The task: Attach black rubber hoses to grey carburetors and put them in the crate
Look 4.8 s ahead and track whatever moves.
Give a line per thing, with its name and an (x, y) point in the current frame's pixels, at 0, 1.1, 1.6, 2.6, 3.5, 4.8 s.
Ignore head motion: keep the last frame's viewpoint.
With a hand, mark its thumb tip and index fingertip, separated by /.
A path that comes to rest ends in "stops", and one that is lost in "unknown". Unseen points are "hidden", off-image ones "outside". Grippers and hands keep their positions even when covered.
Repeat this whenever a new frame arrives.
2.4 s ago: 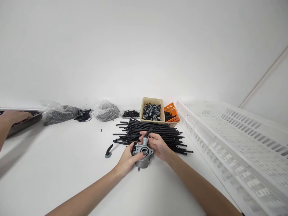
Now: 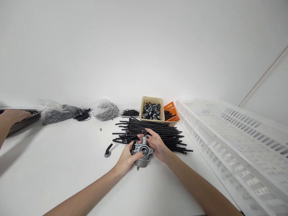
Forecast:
right hand: (146, 135)/(144, 131) (145, 138)/(141, 133) (147, 136)/(140, 136) (145, 140)/(143, 139) (146, 138)/(142, 136) (144, 141)/(146, 138)

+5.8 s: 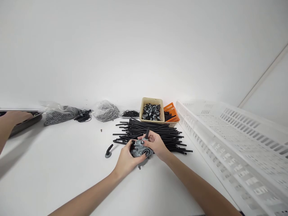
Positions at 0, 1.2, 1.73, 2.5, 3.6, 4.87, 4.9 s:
grey carburetor: (142, 153) (143, 156) (142, 153) (142, 158) (135, 147) (130, 144) (130, 144)
metal cap with short curved black rubber sleeve: (147, 134) (149, 135) (145, 133) (141, 133) (130, 127) (122, 125) (122, 125)
long black rubber hose: hidden hidden hidden hidden (160, 124) (156, 132) (156, 133)
left hand: (146, 154)/(142, 144) (146, 156)/(144, 148) (144, 149)/(142, 143) (138, 144)/(145, 143) (132, 140)/(133, 136) (126, 135)/(129, 136) (126, 135)/(129, 136)
right hand: (142, 141)/(143, 139) (146, 136)/(150, 136) (148, 135)/(144, 132) (151, 130)/(148, 127) (159, 123)/(157, 124) (144, 135)/(145, 138) (142, 137)/(143, 140)

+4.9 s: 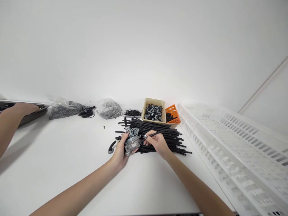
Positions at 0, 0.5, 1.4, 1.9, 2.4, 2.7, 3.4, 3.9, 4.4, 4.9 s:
grey carburetor: (132, 142) (132, 141) (130, 140) (128, 137) (132, 139) (130, 139) (130, 137) (132, 140) (134, 142) (133, 144)
metal cap with short curved black rubber sleeve: (126, 123) (125, 122) (124, 123) (120, 120) (125, 121) (125, 121) (122, 119) (126, 120) (130, 122) (132, 124)
long black rubber hose: (158, 132) (159, 136) (163, 150) (160, 153) (159, 133) (160, 133) (164, 150) (152, 131) (146, 140) (140, 152)
left hand: (129, 132)/(131, 134) (128, 132)/(131, 135) (129, 133)/(126, 134) (127, 132)/(123, 131) (131, 133)/(126, 133) (131, 134)/(126, 132) (127, 132)/(123, 132) (130, 132)/(128, 133) (133, 134)/(132, 133) (123, 130)/(135, 134)
right hand: (145, 135)/(145, 138) (141, 143)/(141, 144) (138, 145)/(139, 147) (138, 144)/(139, 146) (141, 141)/(144, 133) (140, 142)/(143, 142) (139, 139)/(144, 153) (141, 140)/(146, 139) (140, 143)/(142, 130) (141, 147)/(141, 127)

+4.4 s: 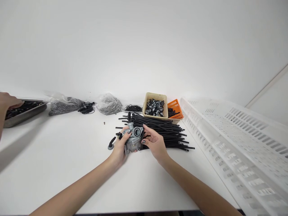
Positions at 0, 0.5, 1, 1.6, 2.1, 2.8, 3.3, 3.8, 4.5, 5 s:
grey carburetor: (134, 139) (133, 141) (134, 148) (138, 139) (129, 133) (129, 133) (130, 134) stops
metal cap with short curved black rubber sleeve: (130, 118) (132, 120) (135, 125) (136, 118) (129, 115) (129, 116) (130, 117) stops
long black rubber hose: (147, 137) (140, 150) (136, 162) (129, 142) (134, 135) stops
left hand: (132, 131)/(132, 129) (123, 126)/(135, 130) (130, 133)/(134, 138) (133, 131)/(137, 129) (131, 130)/(125, 124) (131, 130)/(125, 125) (131, 131)/(126, 126) (131, 130)/(127, 126) stops
right hand: (140, 140)/(143, 126) (141, 145)/(141, 123) (140, 159)/(153, 118) (146, 141)/(154, 117) (141, 143)/(139, 143) (142, 144)/(141, 142) (143, 142)/(143, 139) (143, 142)/(144, 141) (146, 141)/(144, 142) (144, 143)/(143, 146)

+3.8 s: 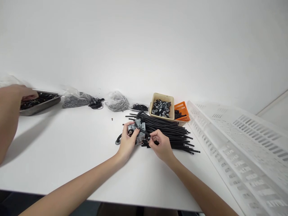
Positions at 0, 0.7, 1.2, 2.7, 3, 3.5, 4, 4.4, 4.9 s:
grey carburetor: (138, 132) (139, 132) (139, 133) (142, 134) (142, 135) (144, 134) (271, 78) (233, 101) hidden
metal cap with short curved black rubber sleeve: (139, 115) (140, 115) (140, 116) (142, 116) (143, 118) (148, 124) outside (228, 90) hidden
long black rubber hose: (142, 131) (143, 131) (142, 132) (143, 135) (142, 135) (145, 137) (285, 81) (231, 103) hidden
left hand: (139, 128)/(135, 123) (139, 128)/(135, 123) (139, 128)/(136, 124) (139, 127)/(138, 121) (140, 127)/(139, 122) (144, 136)/(141, 121) (151, 155)/(155, 137) (151, 155)/(158, 141) (152, 156)/(160, 144)
right hand: (150, 140)/(150, 138) (152, 139)/(151, 140) (150, 141)/(150, 144) (150, 135)/(149, 128) (144, 140)/(149, 127) (141, 148)/(150, 124) (256, 84)/outside (229, 102)/(242, 95) (200, 112)/(202, 107)

